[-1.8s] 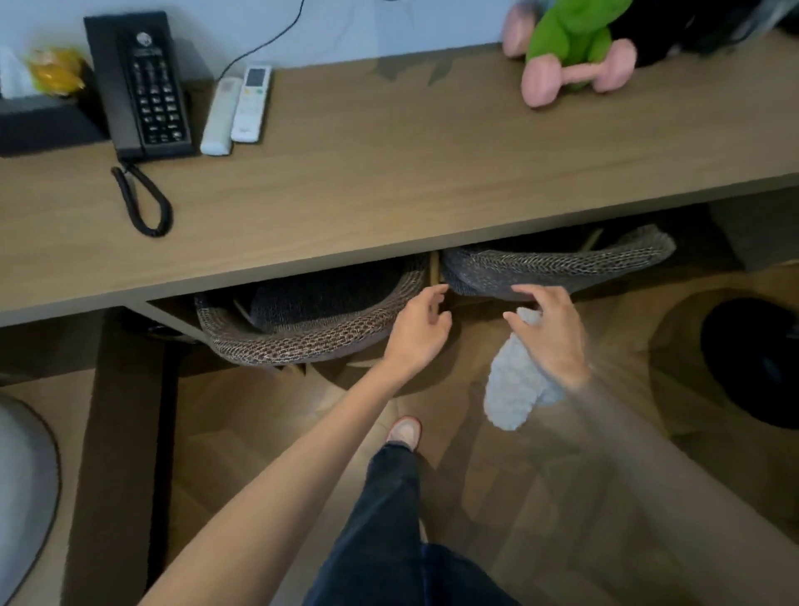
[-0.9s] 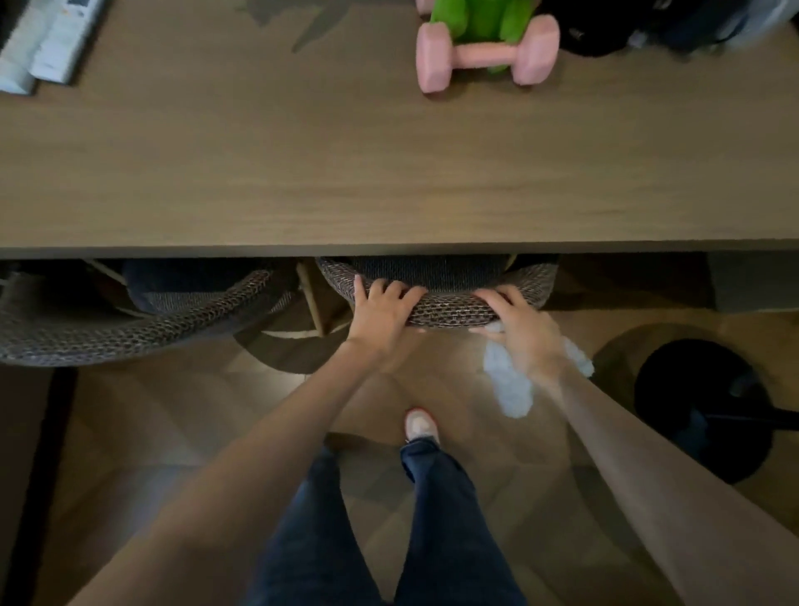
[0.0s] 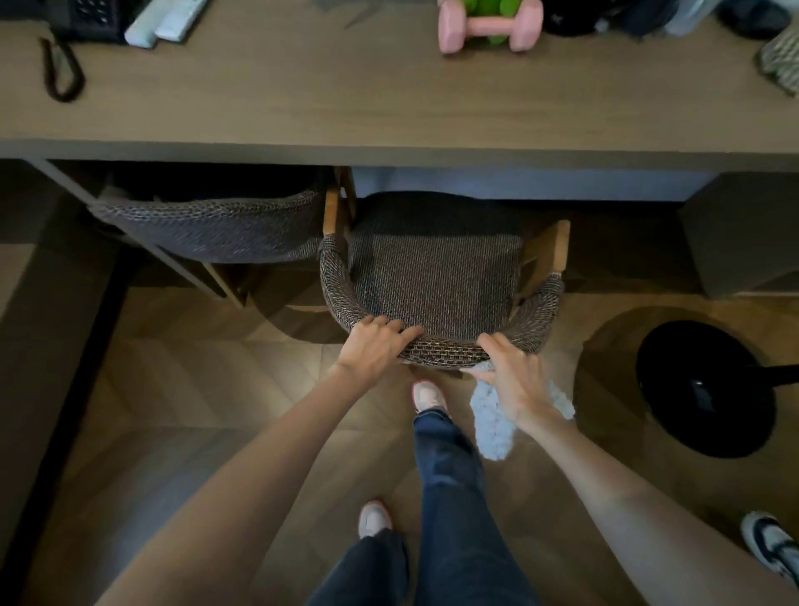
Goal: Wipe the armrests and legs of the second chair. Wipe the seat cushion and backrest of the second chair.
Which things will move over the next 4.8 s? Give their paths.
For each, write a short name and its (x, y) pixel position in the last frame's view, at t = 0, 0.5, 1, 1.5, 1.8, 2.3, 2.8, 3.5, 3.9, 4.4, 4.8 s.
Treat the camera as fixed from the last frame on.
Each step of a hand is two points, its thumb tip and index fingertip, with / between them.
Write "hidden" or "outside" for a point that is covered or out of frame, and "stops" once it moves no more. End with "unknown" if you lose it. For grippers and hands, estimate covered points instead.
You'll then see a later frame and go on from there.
light grey cleaning cloth: (499, 412) outside outside (422, 472) (541, 372) (540, 290) (435, 294) (359, 395) (364, 394) (368, 381) (353, 380)
wooden chair with woven grey upholstery: (437, 281) (377, 378) (325, 413) (315, 422) stops
left hand: (393, 349)/(422, 314) (239, 500)/(273, 464) (132, 578)/(159, 514) (399, 480)/(379, 416) (497, 364)/(487, 346) (494, 307)/(499, 290) (397, 335)/(388, 323) (394, 419)/(379, 407) (365, 413)/(351, 427) (363, 438)/(358, 445) (356, 426)/(341, 437)
right hand: (469, 368)/(478, 350) (294, 570)/(321, 535) (233, 568)/(280, 580) (409, 394)/(423, 413) (543, 312)/(552, 307) (566, 289)/(565, 282) (432, 252)/(429, 248) (357, 353)/(351, 357) (344, 369)/(319, 363) (341, 345)/(338, 343) (343, 347)/(324, 324)

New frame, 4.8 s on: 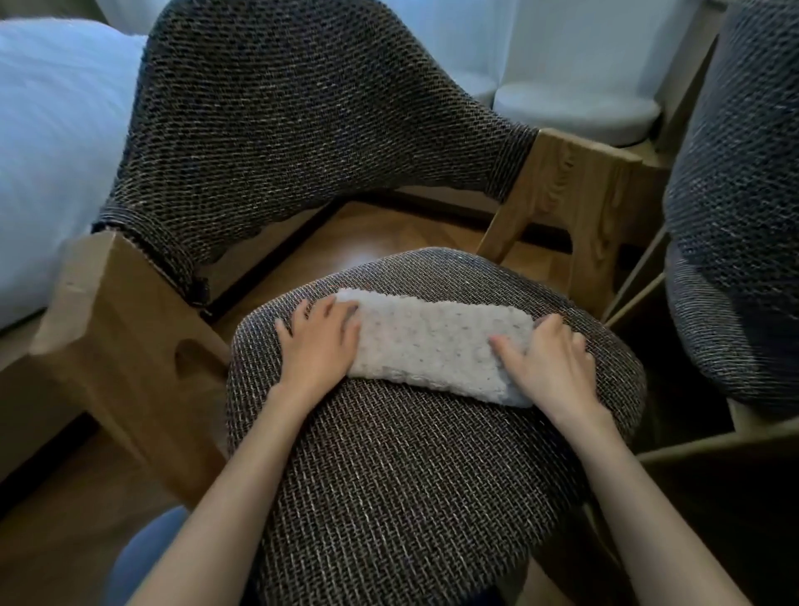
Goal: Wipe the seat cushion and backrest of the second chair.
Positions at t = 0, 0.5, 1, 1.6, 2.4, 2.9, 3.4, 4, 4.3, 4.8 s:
light grey cleaning cloth: (431, 344) (419, 336) (415, 345) (342, 336) (340, 334) (402, 255) (417, 238) (419, 238) (395, 250) (419, 256)
left hand: (355, 317)/(352, 298) (314, 321)/(326, 290) (309, 341)/(326, 331) (309, 341)/(302, 325) (298, 311)/(308, 294) (356, 284)/(345, 267) (360, 282)/(351, 264) stops
right hand: (496, 335)/(546, 325) (493, 309)/(527, 284) (509, 330)/(528, 307) (339, 308)/(328, 306) (337, 363)/(338, 329) (380, 272)/(386, 248) (397, 248)/(411, 247) (409, 242)/(420, 244) (389, 259)/(397, 256) (414, 269)/(425, 269)

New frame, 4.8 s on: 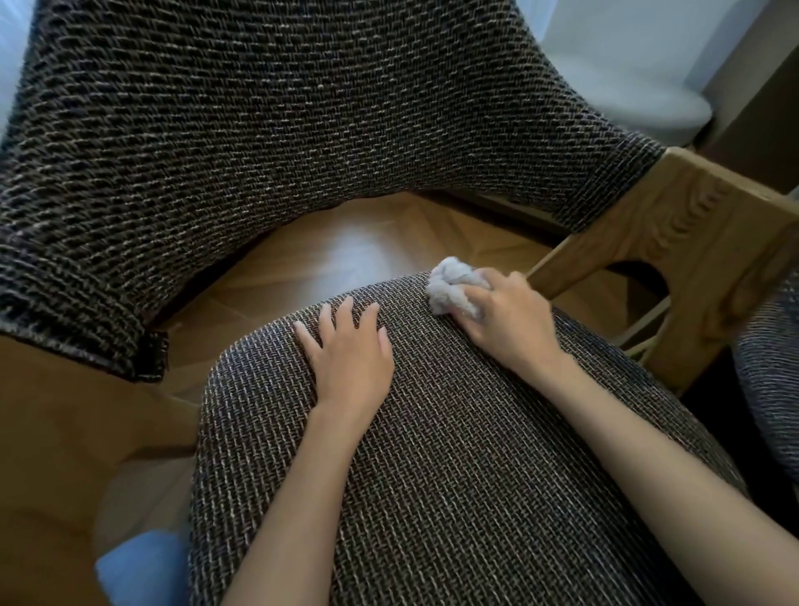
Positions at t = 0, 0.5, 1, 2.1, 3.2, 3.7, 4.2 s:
light grey cleaning cloth: (457, 287) (510, 284) (538, 297) (539, 408) (682, 476) (645, 423) (474, 385)
left hand: (381, 322)/(371, 293) (405, 337)/(397, 303) (433, 359)/(428, 320) (460, 387)/(457, 343) (469, 419)/(471, 373) (437, 417)/(440, 375) (372, 396)/(363, 355)
right hand: (451, 305)/(462, 302) (503, 297)/(506, 299) (529, 307)/(534, 305) (533, 432)/(535, 415) (655, 492)/(666, 484) (626, 430)/(627, 414) (466, 406)/(471, 385)

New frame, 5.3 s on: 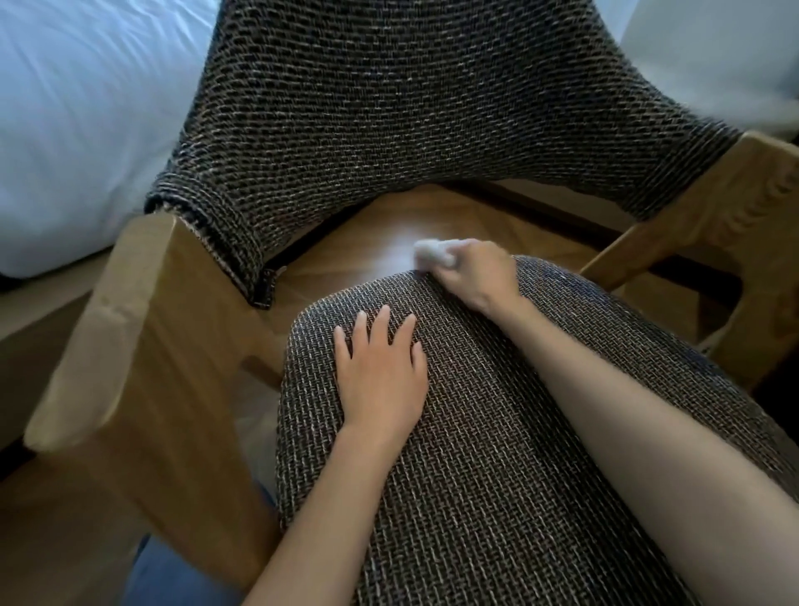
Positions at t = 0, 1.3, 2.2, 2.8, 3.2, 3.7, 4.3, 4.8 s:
light grey cleaning cloth: (437, 255) (460, 295) (575, 331) (614, 370) (569, 432) (578, 552) outside (452, 402)
left hand: (418, 335)/(408, 300) (398, 380)/(390, 342) (407, 417)/(402, 372) (414, 430)/(412, 385) (423, 445)/(419, 394) (461, 489)/(453, 428) (466, 505)/(460, 443) (374, 558)/(390, 509)
right hand: (431, 260)/(439, 263) (465, 297)/(467, 302) (571, 351)/(581, 332) (611, 384)/(611, 367) (570, 455)/(575, 434) (573, 586)/(577, 549) outside (444, 427)/(450, 393)

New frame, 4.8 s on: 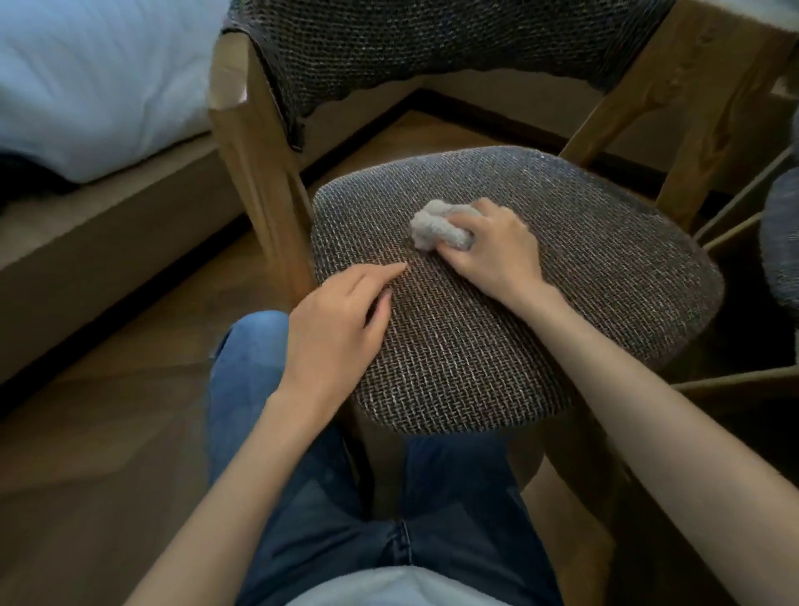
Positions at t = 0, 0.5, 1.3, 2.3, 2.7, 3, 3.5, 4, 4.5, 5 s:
light grey cleaning cloth: (443, 225) (367, 160) (349, 158) (409, 143) (346, 233) (452, 192) (353, 292) (361, 285) (417, 382) (614, 319)
left hand: (387, 288)/(397, 261) (292, 253)/(251, 227) (288, 246)/(279, 231) (292, 250)/(279, 235) (289, 250)/(276, 234) (290, 251)/(274, 234) (288, 253)/(278, 238) (293, 261)/(279, 247) (366, 298)/(373, 275) (491, 309)/(503, 272)
right hand: (437, 240)/(442, 223) (361, 167)/(370, 155) (347, 161)/(354, 154) (413, 152)/(423, 148) (342, 247)/(342, 233) (447, 199)/(455, 191) (349, 320)/(348, 294) (356, 307)/(360, 287) (416, 417)/(412, 395) (600, 336)/(611, 325)

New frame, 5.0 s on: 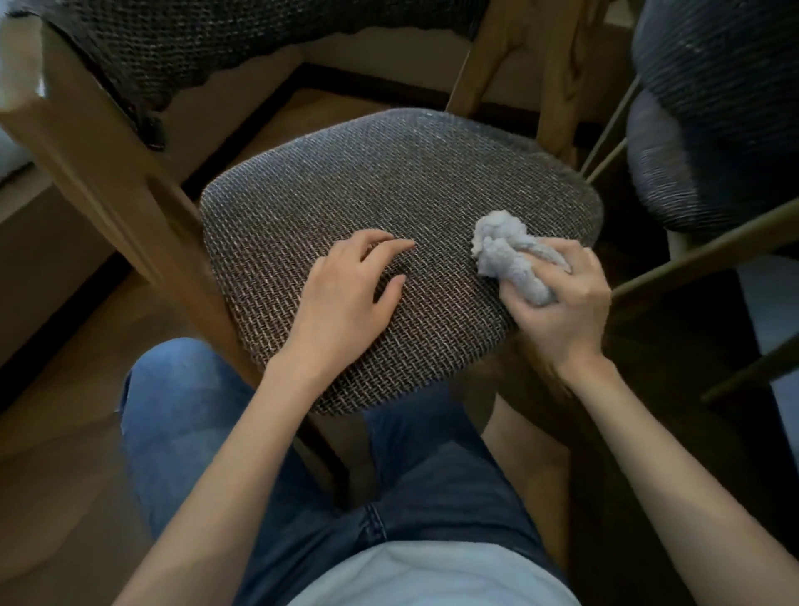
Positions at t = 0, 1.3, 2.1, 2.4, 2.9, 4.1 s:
light grey cleaning cloth: (514, 256) (362, 212) outside outside outside outside
left hand: (402, 273)/(406, 235) (303, 201)/(305, 181) (319, 131)/(313, 108) (305, 113)/(303, 96) (300, 108)/(297, 85) (321, 114)/(316, 96)
right hand: (506, 275)/(514, 262) (360, 231)/(358, 218) outside outside outside outside

